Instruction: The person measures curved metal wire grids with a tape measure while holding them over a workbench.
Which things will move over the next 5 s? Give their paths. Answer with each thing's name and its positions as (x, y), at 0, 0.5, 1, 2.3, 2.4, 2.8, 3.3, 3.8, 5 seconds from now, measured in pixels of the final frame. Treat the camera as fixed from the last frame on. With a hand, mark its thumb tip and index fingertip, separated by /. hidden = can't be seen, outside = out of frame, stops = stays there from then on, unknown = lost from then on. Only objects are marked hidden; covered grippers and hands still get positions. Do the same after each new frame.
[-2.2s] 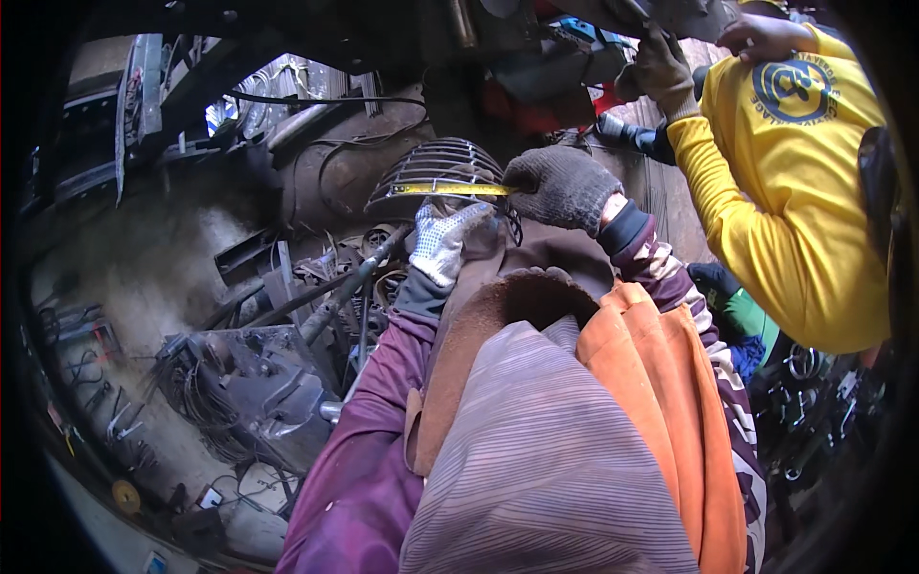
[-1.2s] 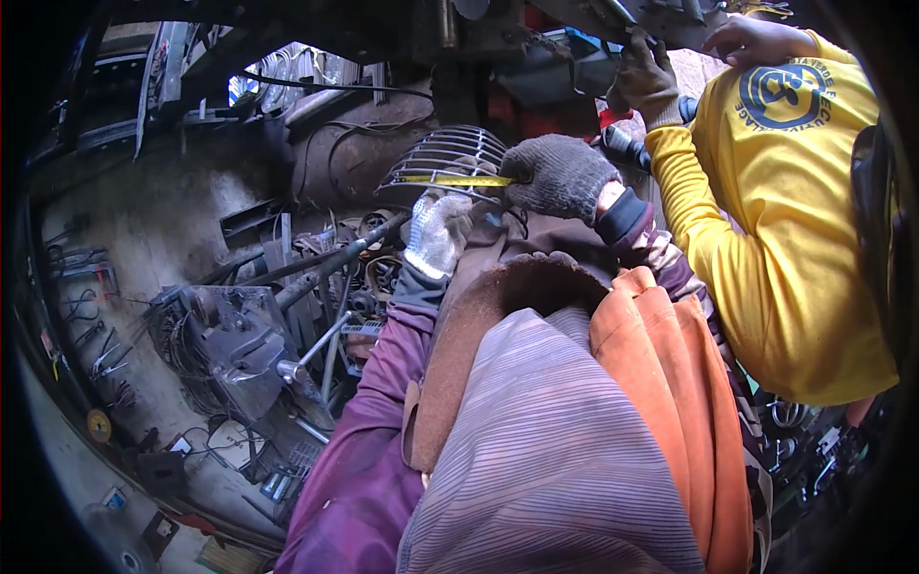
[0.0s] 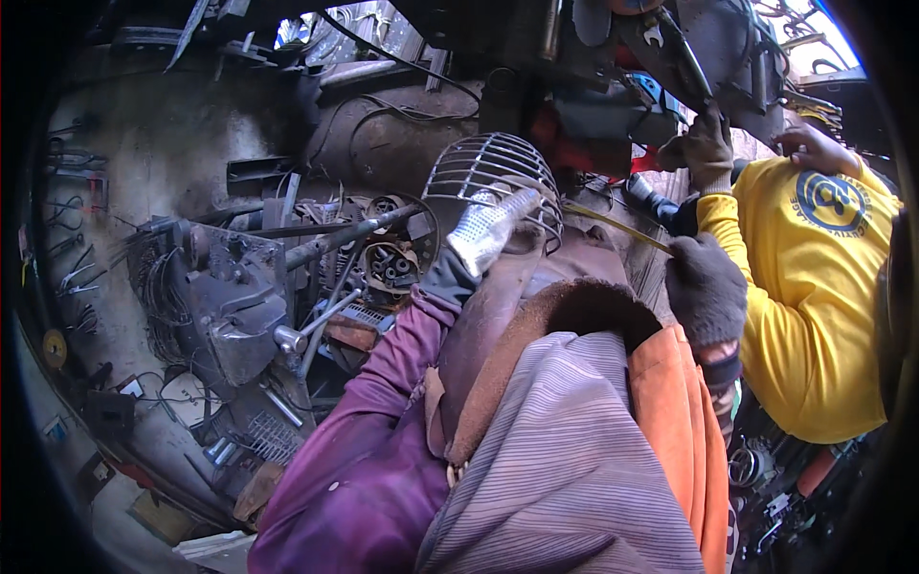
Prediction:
curved metal wire grid: (491, 175) (483, 158) (494, 153) (487, 162) (485, 165) (485, 176) (495, 187) (512, 220) (499, 223)
yellow tape measure: (661, 247) (581, 211) (565, 200) (560, 197) (558, 198) (557, 200) (561, 209) (578, 249) (615, 262)
left hand: (530, 196)/(541, 191) (546, 207)/(543, 195) (550, 206)/(547, 190) (545, 205)/(542, 197) (543, 207)/(539, 200) (541, 217)/(538, 208) (547, 225)/(543, 219) (555, 270)/(558, 258) (444, 203)/(460, 205)
right hand: (680, 260)/(680, 254) (604, 225)/(604, 215) (592, 215)/(592, 205) (579, 204)/(580, 194) (582, 203)/(577, 194) (581, 200)/(573, 194) (585, 211)/(575, 203) (594, 258)/(589, 246) (622, 276)/(625, 263)

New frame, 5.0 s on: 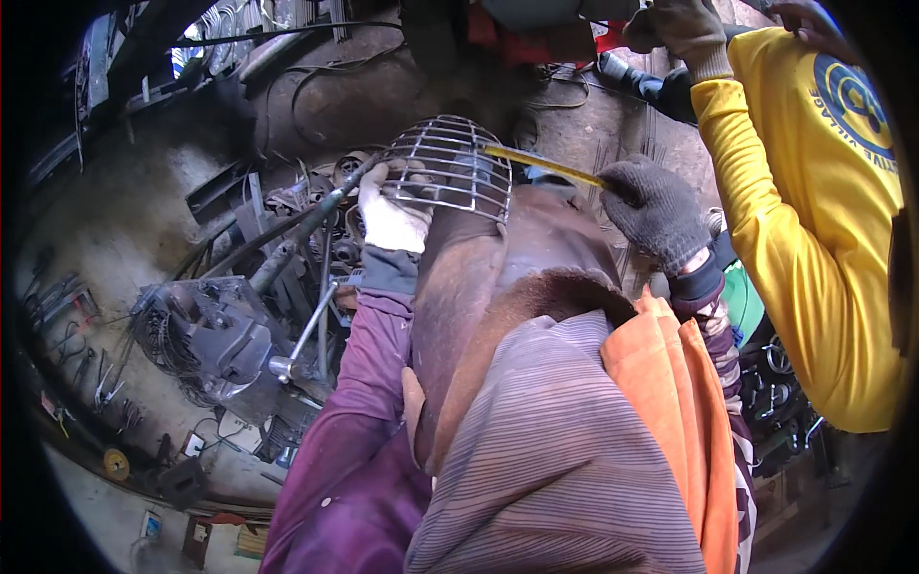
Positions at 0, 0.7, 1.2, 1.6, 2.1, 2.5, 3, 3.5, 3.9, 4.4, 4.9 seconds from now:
curved metal wire grid: (449, 165) (433, 149) (436, 156) (436, 153) (436, 148) (423, 148) (420, 153) (422, 157) (432, 154) (441, 154) (449, 156)
yellow tape measure: (596, 181) (562, 207) (556, 197) (553, 190) (550, 186) (587, 194) (529, 186) (548, 188) (537, 186) (515, 196) (511, 196)
left hand: (381, 166)/(399, 162) (361, 161)/(366, 155) (365, 169)/(373, 159) (367, 168)/(373, 157) (367, 163)/(372, 156) (363, 161)/(389, 150) (345, 174)/(401, 158) (347, 174)/(396, 161) (346, 176)/(393, 163) (354, 172)/(394, 158) (359, 168)/(400, 157)
right hand: (608, 196)/(609, 179) (576, 221)/(574, 204) (568, 208)/(566, 189) (570, 198)/(568, 188) (565, 197)/(562, 182) (599, 203)/(599, 187) (548, 198)/(542, 181) (567, 202)/(565, 188) (557, 199)/(556, 186) (531, 208)/(531, 193) (529, 206)/(527, 194)

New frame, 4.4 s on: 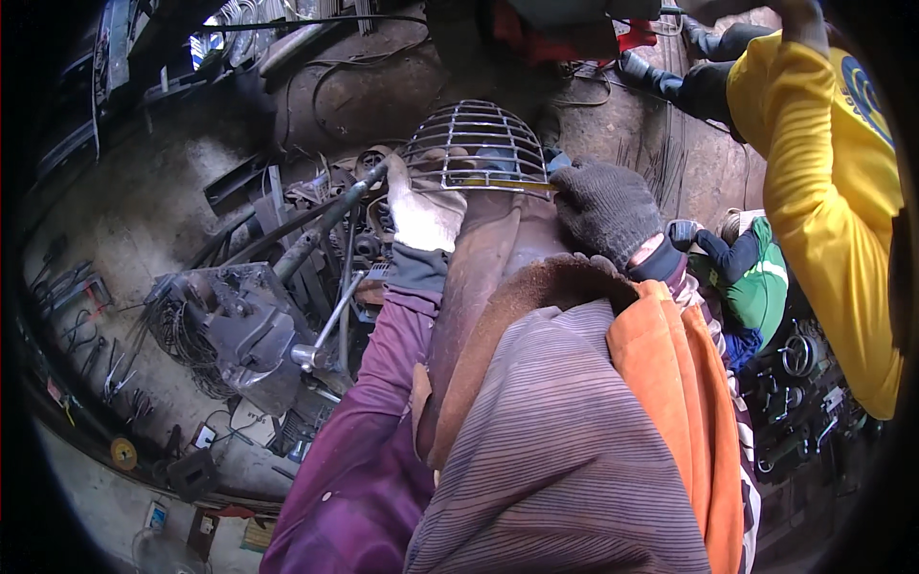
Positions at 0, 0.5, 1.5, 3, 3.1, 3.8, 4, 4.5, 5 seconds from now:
curved metal wire grid: (474, 145) (481, 147) (482, 144) (474, 146) (474, 146) (454, 132) (461, 125) (462, 126) (472, 136)
yellow tape measure: (550, 187) (546, 187) (545, 171) (540, 173) (541, 173) (596, 186) (623, 157) (652, 185) (570, 161)
left hand: (386, 160)/(427, 146) (390, 157)/(433, 147) (395, 151)/(429, 141) (386, 157)/(422, 145) (387, 156)/(423, 145) (442, 165)/(452, 149) (476, 173)/(468, 139) (479, 166)/(464, 134) (504, 157)/(499, 139)
right hand: (565, 199)/(565, 184) (563, 197)/(561, 185) (564, 178)/(559, 168) (553, 182)/(550, 168) (554, 182)/(550, 167) (610, 190)/(609, 179) (644, 171)/(642, 163) (663, 196)/(665, 186) (595, 178)/(595, 164)

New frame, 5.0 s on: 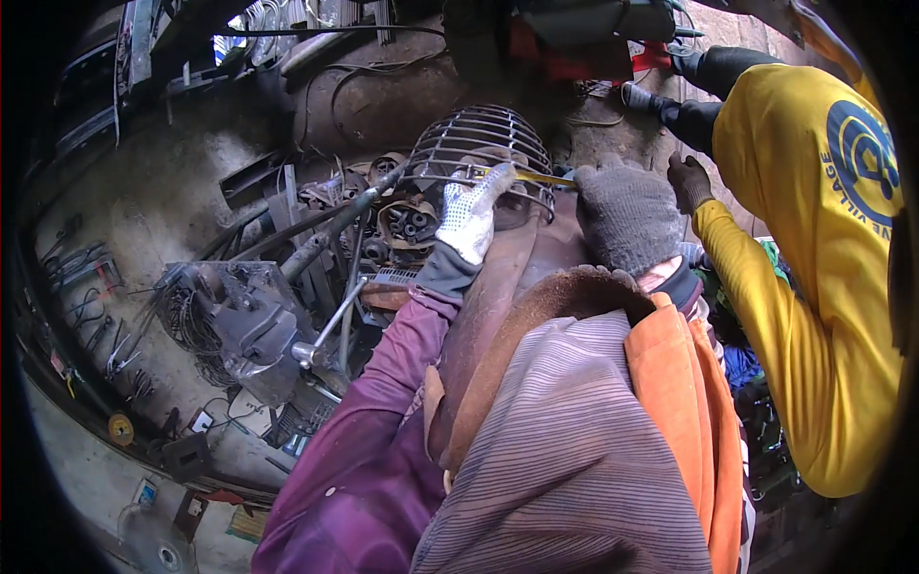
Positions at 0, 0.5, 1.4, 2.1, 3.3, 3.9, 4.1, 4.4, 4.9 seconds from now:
curved metal wire grid: (480, 154) (470, 144) (478, 160) (472, 161) (464, 167) (469, 156) stops
yellow tape measure: (572, 184) (632, 207) (650, 220) (674, 214) (587, 207) (575, 181) stops
left hand: (509, 176)/(506, 158) (484, 188)/(477, 157) (499, 210)/(500, 158) (507, 209)/(505, 164) (502, 201)/(500, 164) (484, 189)/(477, 152) stops
right hand: (595, 201)/(596, 188) (647, 223)/(645, 208) (664, 236)/(665, 220) (697, 227)/(697, 212) (606, 221)/(604, 206) (593, 194)/(592, 176) stops

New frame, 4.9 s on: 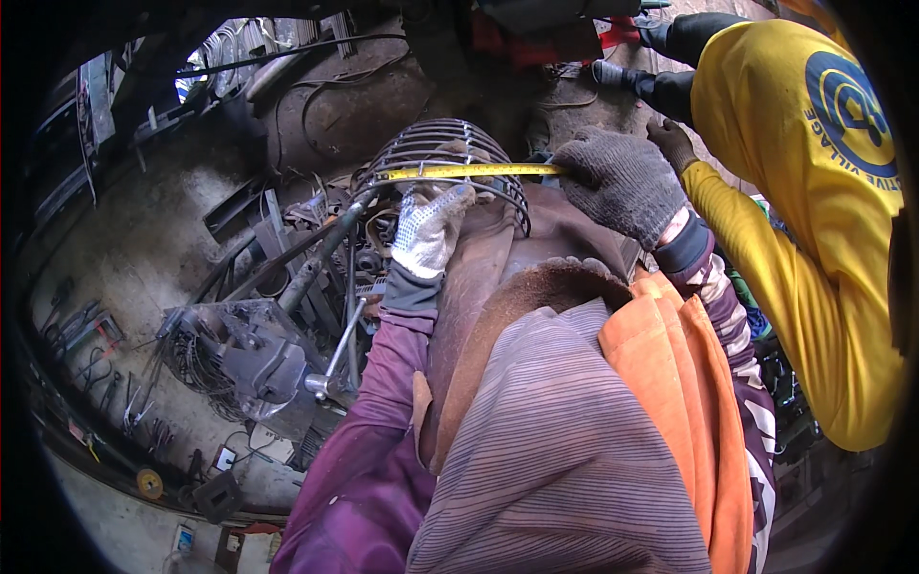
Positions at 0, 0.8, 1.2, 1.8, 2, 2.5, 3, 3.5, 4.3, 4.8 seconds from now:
curved metal wire grid: (442, 162) (437, 165) (437, 165) (438, 168) (440, 167) (442, 165) (447, 168) (446, 169) (457, 169) (465, 172)
yellow tape measure: (553, 169) (549, 172) (548, 172) (549, 174) (551, 175) (556, 173) (559, 175) (558, 176) (619, 206) (612, 187)
left hand: (461, 193)/(450, 162) (459, 194)/(448, 163) (459, 197)/(448, 164) (460, 199)/(447, 169) (460, 202)/(447, 168) (465, 199)/(450, 169) (471, 201)/(455, 164) (467, 201)/(454, 173) (492, 210)/(484, 164) (478, 203)/(474, 179)
right hand: (573, 183)/(568, 163) (570, 182)/(564, 165) (570, 184)/(563, 166) (572, 188)/(566, 171) (574, 187)/(567, 171) (578, 184)/(573, 170) (581, 187)/(574, 170) (579, 186)/(576, 172) (636, 217)/(639, 207) (647, 199)/(643, 186)

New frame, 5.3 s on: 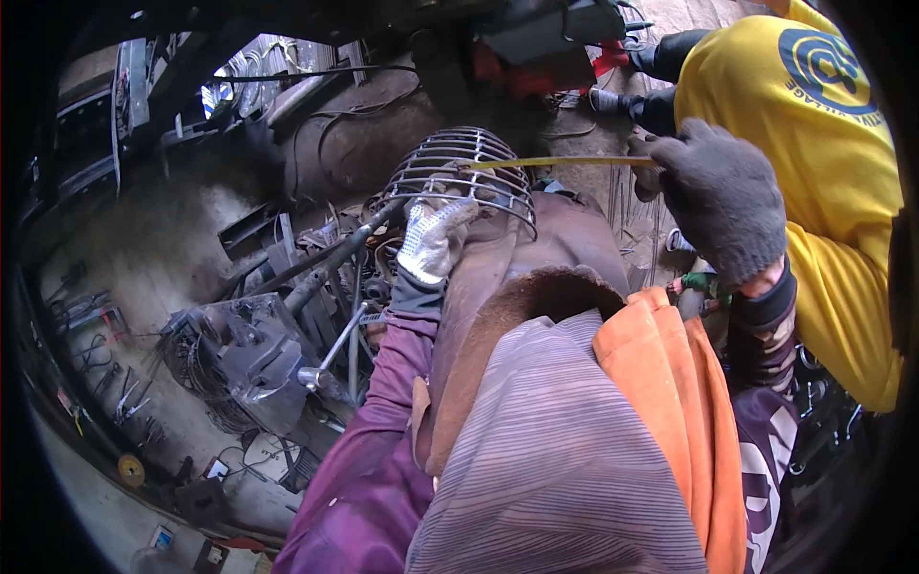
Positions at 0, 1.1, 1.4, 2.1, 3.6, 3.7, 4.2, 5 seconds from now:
curved metal wire grid: (461, 172) (474, 160) (472, 163) (458, 163) (449, 155) (446, 156) (454, 156) (449, 148)
yellow tape measure: (645, 162) (601, 215) (599, 214) (623, 214) (608, 218) (608, 216) (567, 205) (570, 176)
left hand: (465, 210)/(460, 179) (429, 195)/(440, 155) (422, 194)/(436, 155) (417, 187)/(428, 157) (389, 175)/(401, 153) (387, 177)/(398, 155) (390, 169)/(411, 154) (377, 162)/(398, 148)
right hand: (674, 171)/(669, 160) (614, 231)/(614, 215) (612, 231)/(612, 215) (639, 229)/(640, 218) (624, 231)/(625, 220) (623, 229)/(624, 219) (581, 221)/(581, 205) (585, 191)/(583, 173)

